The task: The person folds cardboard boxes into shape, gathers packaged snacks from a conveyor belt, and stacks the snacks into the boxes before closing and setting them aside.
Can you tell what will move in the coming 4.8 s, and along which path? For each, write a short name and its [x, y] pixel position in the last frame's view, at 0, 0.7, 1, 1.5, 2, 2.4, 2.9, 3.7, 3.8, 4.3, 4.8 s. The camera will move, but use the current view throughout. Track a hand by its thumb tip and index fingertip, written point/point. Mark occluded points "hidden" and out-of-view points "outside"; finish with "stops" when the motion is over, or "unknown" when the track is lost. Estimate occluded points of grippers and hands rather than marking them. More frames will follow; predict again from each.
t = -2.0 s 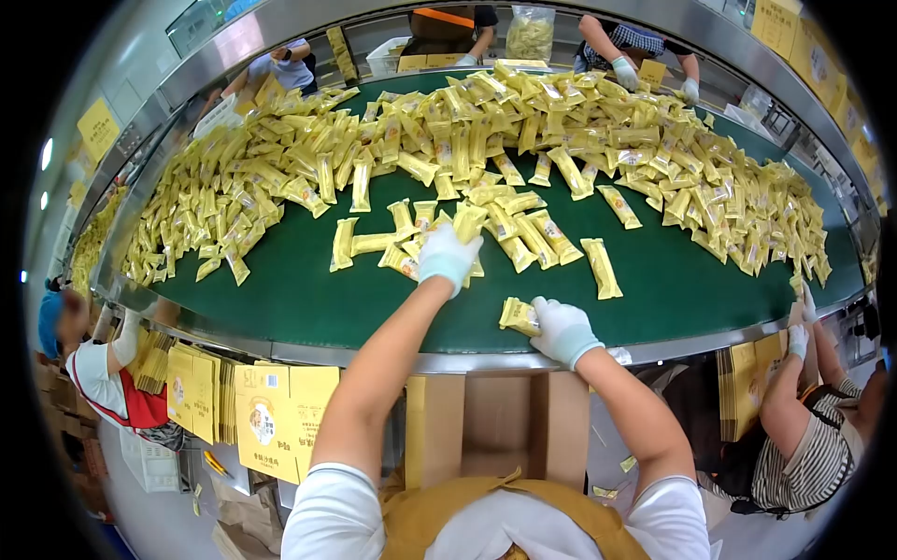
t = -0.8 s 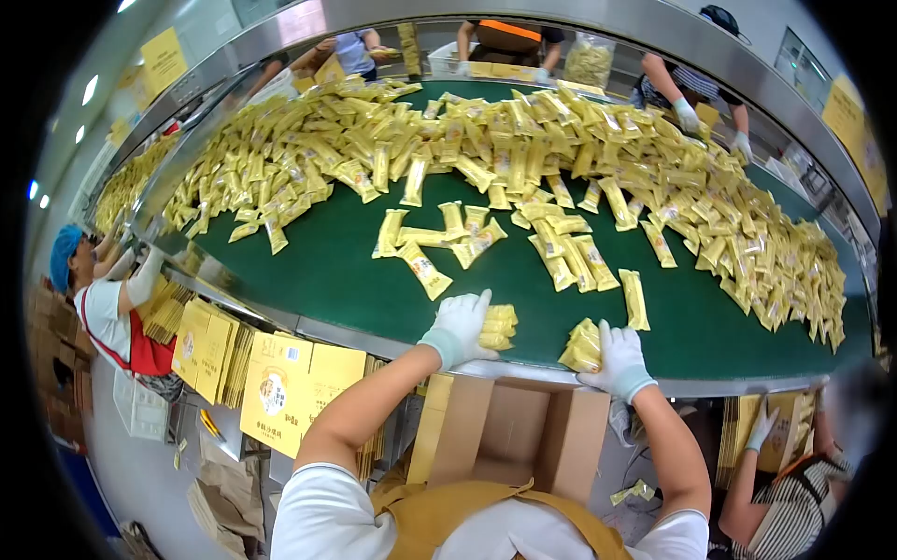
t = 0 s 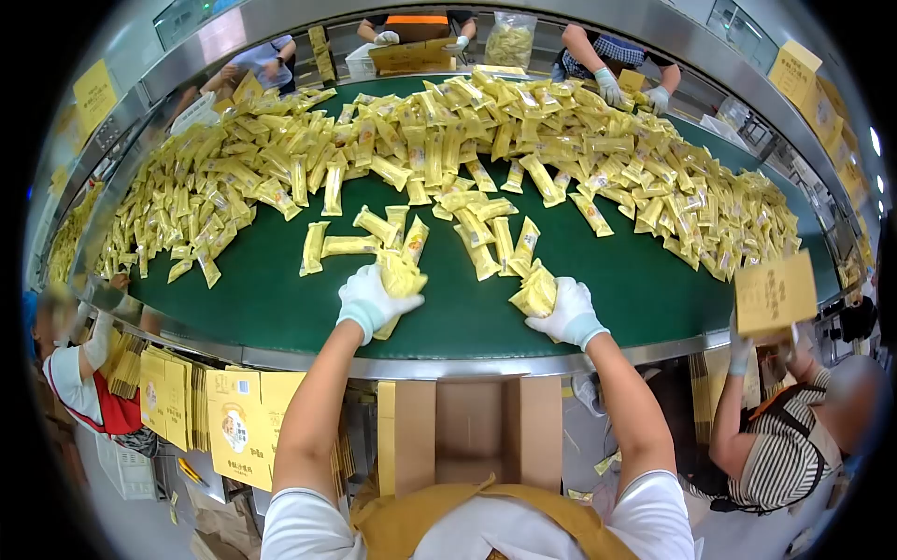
bunch of yellow snack packets: [535, 291] [589, 331] [488, 438] [455, 472] [453, 470] [469, 459] stops
bunch of yellow snack packets: [398, 280] [395, 312] [355, 335] [493, 433] [468, 404] stops
bunch of yellow snack packets: hidden hidden hidden hidden hidden hidden hidden [565, 281] [542, 283] [506, 287] [548, 285]
bunch of yellow snack packets: hidden hidden hidden hidden hidden hidden hidden [365, 264] [367, 263] [393, 269] [400, 261]
left hand: [417, 304]/[381, 273] [413, 340]/[366, 281] [304, 317]/[353, 293] [495, 456]/[503, 384] [486, 433]/[491, 386] [412, 293]/[420, 281] [439, 274]/[422, 244] [379, 280]/[347, 256] [372, 277]/[347, 255] [403, 288]/[381, 279] [383, 272]/[382, 262]
right hand: [531, 322]/[556, 290] [589, 329]/[574, 307] [504, 470]/[487, 392] [475, 493]/[462, 455] [464, 479]/[459, 451] [526, 297]/[516, 284] [473, 280]/[475, 235] [564, 303]/[577, 275] [545, 304]/[560, 278] [513, 311]/[527, 293] [564, 296]/[567, 283]

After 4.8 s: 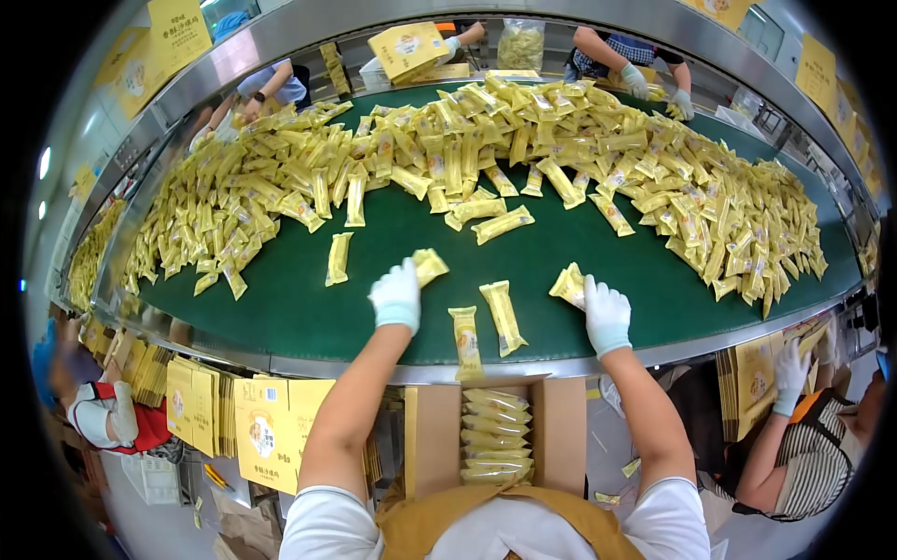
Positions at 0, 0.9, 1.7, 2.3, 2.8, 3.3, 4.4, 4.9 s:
bunch of yellow snack packets: [570, 287] [491, 325] [531, 298] [511, 316] [511, 317] [537, 314] [580, 357] [504, 426]
bunch of yellow snack packets: [425, 269] [403, 310] [442, 333] [405, 313] [404, 323] [411, 314] [369, 316] [450, 399]
left hand: [408, 280]/[407, 270] [408, 344]/[389, 294] [414, 354]/[442, 323] [386, 344]/[391, 303] [387, 351]/[398, 312] [403, 341]/[403, 299] [333, 291]/[364, 283] [426, 392]/[470, 354]
right hand: [587, 297]/[589, 284] [492, 359]/[496, 326] [516, 313]/[542, 298] [512, 349]/[522, 303] [513, 352]/[520, 305] [542, 347]/[550, 302] [591, 374]/[563, 327] [492, 473]/[478, 438]

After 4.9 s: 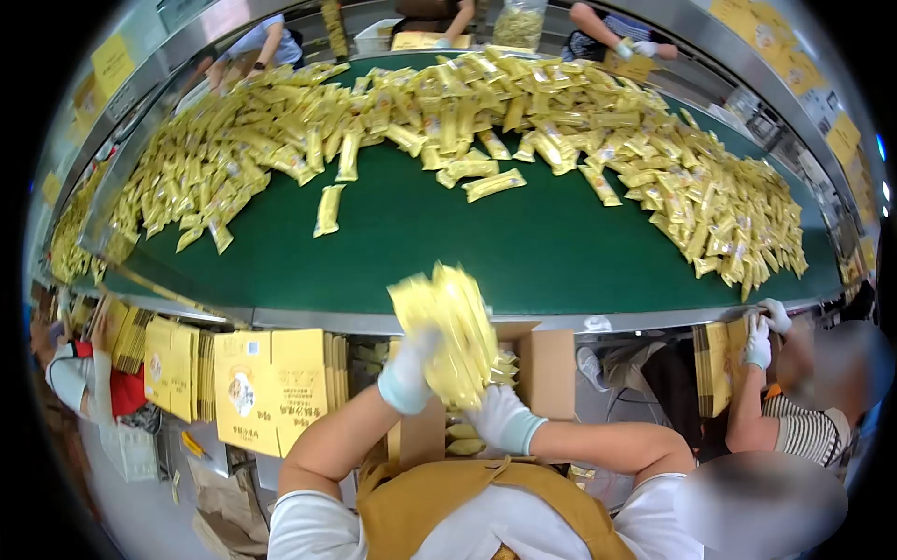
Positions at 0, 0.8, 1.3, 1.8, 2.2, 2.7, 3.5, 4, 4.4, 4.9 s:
bunch of yellow snack packets: [448, 333] [503, 365] hidden hidden hidden hidden hidden hidden hidden hidden
bunch of yellow snack packets: hidden hidden hidden hidden [579, 218] [579, 218] [545, 261] [506, 286] [534, 267] [548, 260]
left hand: [429, 318]/[467, 291] [482, 406]/[511, 367] [472, 285]/[464, 248] [483, 284]/[479, 248] [480, 283]/[478, 247] [484, 286]/[467, 231] [484, 277]/[481, 268] [411, 272]/[399, 252] stops
right hand: [478, 429]/[465, 392] [509, 432]/[496, 414] [693, 214]/[694, 220] [627, 208]/[638, 206] [651, 184]/[652, 185] [512, 203]/[520, 188] [559, 271]/[574, 230] [510, 293]/[524, 270] [556, 262]/[551, 256] [540, 278]/[560, 249]

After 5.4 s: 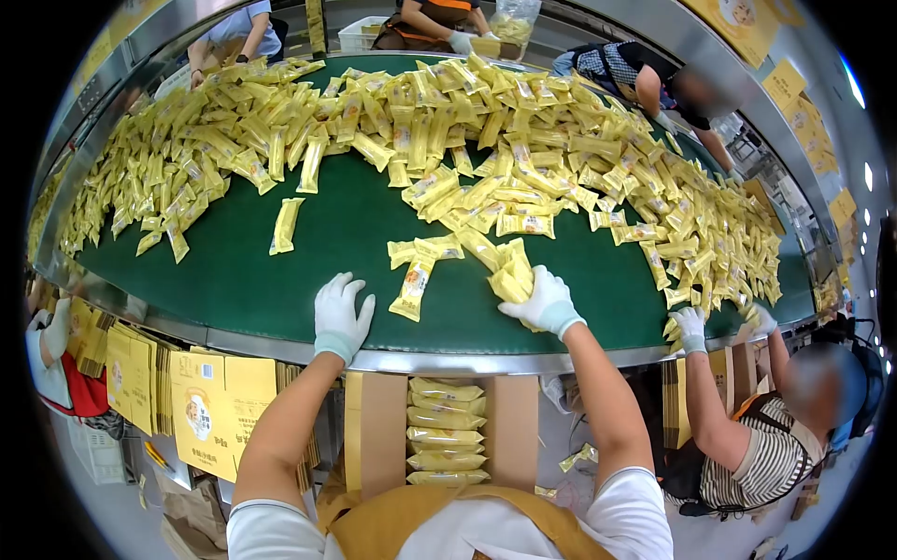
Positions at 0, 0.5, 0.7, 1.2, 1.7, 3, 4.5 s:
bunch of yellow snack packets: [513, 277] [506, 279] [502, 294] [522, 304] [459, 446] [459, 455] hidden
left hand: [367, 298]/[359, 284] [369, 299]/[360, 284] [368, 299]/[360, 284] [367, 297]/[359, 283] [369, 296]/[360, 283] [368, 340]/[359, 325] outside
right hand: [501, 312]/[535, 279] [485, 294]/[520, 278] [497, 332]/[522, 286] [514, 341]/[544, 272] [476, 483]/[453, 404] [509, 413]/[503, 398] outside

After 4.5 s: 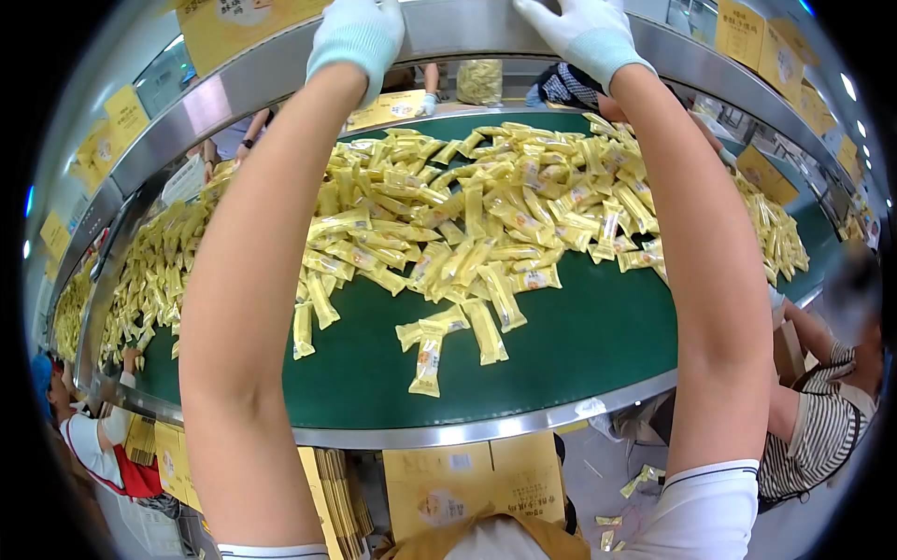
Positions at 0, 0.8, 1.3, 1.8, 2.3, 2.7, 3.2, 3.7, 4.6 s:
yellow cardboard box: [474, 483] [474, 483] [474, 483] [474, 483] [474, 483] [474, 483] [474, 483] [479, 486] [548, 513]
heap of yellow snack packets: [469, 259] [469, 259] [463, 266] [439, 287] [420, 313] [417, 333] stops
left hand: outside [339, 388]/[309, 373] [329, 289]/[321, 283] [369, 270]/[373, 261] [354, 320]/[349, 312] [461, 448]/[448, 403] [437, 470]/[406, 434] [405, 474]/[379, 460] outside
right hand: outside [605, 343]/[618, 323] [592, 225]/[593, 216] [486, 245]/[497, 222] [467, 303]/[473, 278] [524, 340]/[531, 327] [569, 449]/[571, 438] [538, 465]/[550, 454] [604, 482]/[618, 458]

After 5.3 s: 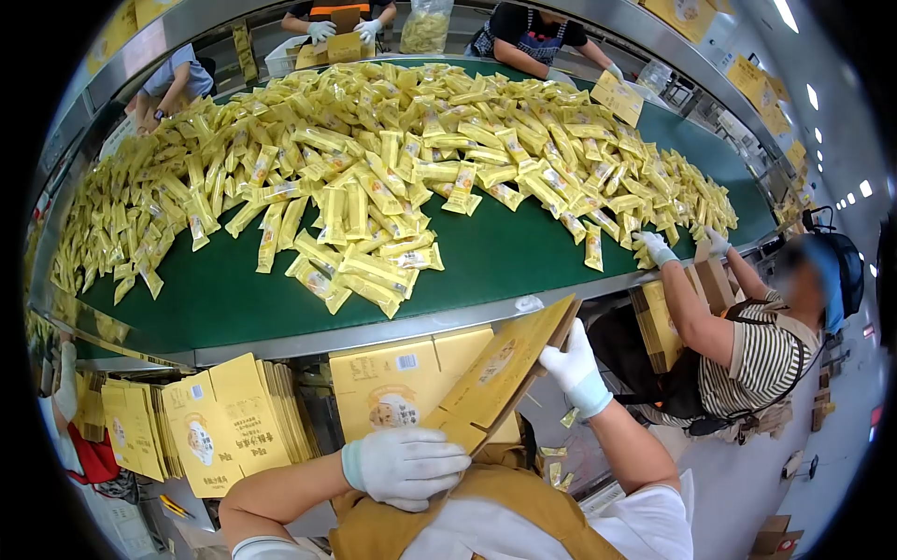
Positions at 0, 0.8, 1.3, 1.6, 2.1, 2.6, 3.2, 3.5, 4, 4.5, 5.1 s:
yellow cardboard box: [493, 381] [453, 399] [440, 416] [447, 403] [456, 393] [437, 375] [457, 389] [427, 397] [429, 397] [428, 383] [428, 383]
left hand: [434, 498]/[451, 475] [423, 444]/[391, 435] [440, 406]/[450, 384] [449, 408]/[436, 368] [459, 440]/[454, 352] [432, 411]/[404, 314] [373, 391]/[412, 381] [383, 394]/[376, 396] [375, 400]/[376, 403] [372, 319]/[356, 285] [368, 298]/[348, 266]
right hand: [536, 343]/[545, 317] [539, 384]/[535, 364] [505, 463]/[482, 405] [493, 420]/[528, 327] [467, 390]/[514, 326] [522, 352]/[514, 342] [521, 384]/[536, 332] [458, 396]/[464, 337] [490, 374]/[503, 331] [431, 281]/[428, 251] [422, 276]/[418, 252]

